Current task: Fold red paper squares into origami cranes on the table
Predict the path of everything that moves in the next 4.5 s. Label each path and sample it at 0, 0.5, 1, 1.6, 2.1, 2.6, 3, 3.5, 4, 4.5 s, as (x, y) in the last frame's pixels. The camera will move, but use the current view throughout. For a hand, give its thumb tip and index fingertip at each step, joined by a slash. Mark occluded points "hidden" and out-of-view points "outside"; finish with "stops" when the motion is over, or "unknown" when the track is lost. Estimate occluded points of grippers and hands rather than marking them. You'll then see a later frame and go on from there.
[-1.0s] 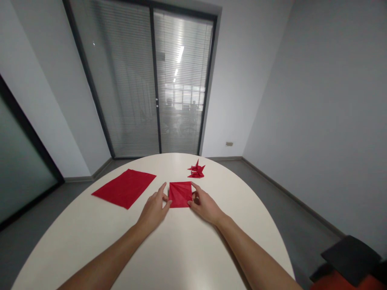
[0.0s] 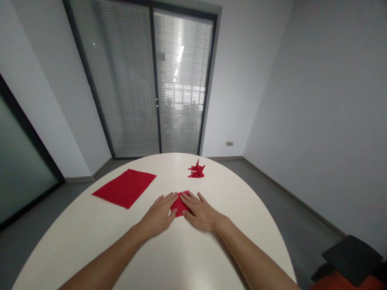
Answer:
left hand: (175, 210)/(180, 196) (177, 209)/(182, 198) (176, 207)/(178, 196) (173, 205)/(176, 195) (173, 206)/(177, 200) (169, 208)/(176, 208) (175, 209)/(178, 210) (176, 207)/(181, 206) (172, 199)/(178, 197) (168, 207)/(176, 207)
right hand: (184, 211)/(180, 196) (182, 210)/(179, 195) (190, 211)/(187, 188) (194, 204)/(188, 189) (196, 206)/(187, 202) (197, 210)/(188, 208) (194, 217)/(187, 212) (191, 214)/(186, 203) (191, 200)/(192, 198) (188, 218)/(186, 214)

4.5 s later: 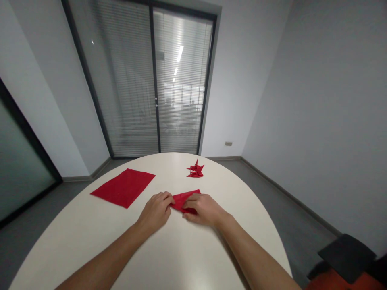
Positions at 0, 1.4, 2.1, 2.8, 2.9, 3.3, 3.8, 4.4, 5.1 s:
left hand: (167, 206)/(174, 206) (175, 208)/(178, 196) (176, 211)/(179, 208) (177, 210)/(180, 210) (177, 210)/(179, 211) (176, 210)/(180, 206) (176, 209)/(183, 205) (177, 209)/(180, 203) (172, 210)/(185, 209)
right hand: (186, 216)/(184, 212) (179, 226)/(178, 197) (191, 223)/(179, 207) (191, 217)/(186, 207) (192, 212)/(187, 207) (192, 198)/(189, 196) (190, 201)/(182, 195) (183, 210)/(181, 195) (184, 215)/(179, 200)

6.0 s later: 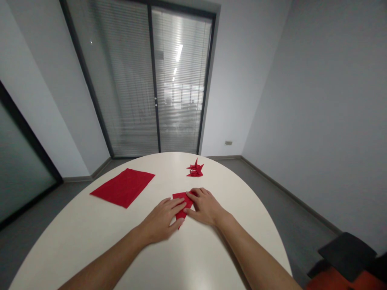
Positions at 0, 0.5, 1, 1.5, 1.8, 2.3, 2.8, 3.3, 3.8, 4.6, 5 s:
partly folded red paper: (183, 205) (181, 200) (180, 200) (180, 200) (180, 200) (180, 201) (176, 202) (174, 204) (176, 203) stops
left hand: (182, 218)/(188, 205) (177, 210)/(181, 199) (175, 206)/(179, 200) (174, 207)/(179, 200) (172, 205)/(178, 202) (171, 200)/(176, 196) (167, 194)/(168, 188) (163, 196)/(167, 193) (173, 206)/(179, 196) (171, 206)/(174, 196) (175, 210)/(179, 198)
right hand: (185, 211)/(186, 196) (189, 204)/(186, 197) (188, 201)/(186, 199) (187, 200)/(186, 200) (185, 203)/(187, 202) (185, 203)/(185, 190) (190, 199)/(185, 181) (184, 208)/(174, 194) (181, 215)/(173, 203) (186, 207)/(182, 198) (184, 208)/(179, 198)

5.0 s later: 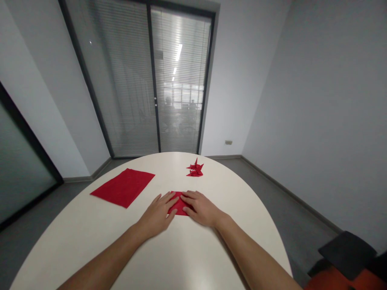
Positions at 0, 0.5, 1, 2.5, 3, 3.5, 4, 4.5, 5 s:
left hand: (175, 210)/(180, 198) (173, 207)/(180, 197) (175, 208)/(180, 198) (175, 208)/(178, 209) (172, 206)/(177, 204) (175, 208)/(181, 206) (178, 214)/(185, 212) (175, 216)/(186, 212) (174, 212)/(187, 208)
right hand: (185, 207)/(180, 198) (184, 209)/(178, 198) (189, 213)/(181, 201) (188, 212)/(185, 209) (190, 202)/(186, 194) (190, 200)/(185, 194) (189, 202)/(186, 200) (188, 204)/(183, 196) (179, 218)/(183, 189)

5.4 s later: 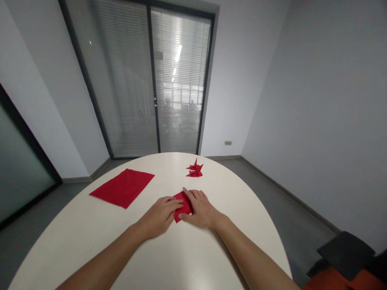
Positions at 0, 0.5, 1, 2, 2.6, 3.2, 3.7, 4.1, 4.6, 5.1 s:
partly folded red paper: (183, 206) (182, 206) (184, 207) (181, 202) (180, 203) (179, 204) (180, 204) (178, 199) stops
left hand: (174, 212)/(185, 206) (175, 214)/(185, 206) (177, 218)/(187, 207) (177, 213)/(181, 205) (177, 206)/(180, 205) (171, 204)/(175, 199) (172, 205)/(180, 204) (178, 214)/(180, 199) (178, 211)/(181, 194) (180, 214)/(180, 196)
right hand: (180, 216)/(183, 188) (197, 196)/(189, 188) (189, 202)/(183, 199) (190, 204)/(185, 202) (185, 207)/(183, 210) (188, 206)/(181, 205) (186, 207)/(179, 207) (181, 220)/(176, 201) (176, 225)/(176, 196) (186, 218)/(185, 210)

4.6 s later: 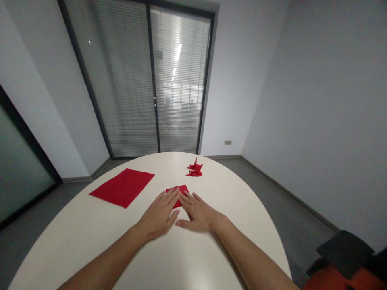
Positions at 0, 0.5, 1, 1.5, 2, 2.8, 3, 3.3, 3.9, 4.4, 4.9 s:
partly folded red paper: (178, 197) (179, 196) (180, 197) (179, 196) (183, 206) stops
left hand: (178, 211)/(181, 194) (180, 213)/(180, 196) (180, 214)/(180, 196) (177, 208)/(179, 196) (179, 212)/(183, 198) (175, 203)/(177, 206) (175, 205)/(178, 204) (174, 205)/(178, 206) (173, 204)/(176, 207) (172, 204)/(173, 206) (170, 201)/(170, 202)
right hand: (176, 225)/(176, 195) (186, 217)/(185, 209) (191, 206)/(188, 201) (187, 213)/(189, 213) (189, 204)/(181, 190) (189, 199)/(184, 187) (189, 198)/(184, 189) (191, 197)/(184, 193) (195, 202)/(188, 199) (189, 197)/(189, 196) (186, 197)/(187, 196)

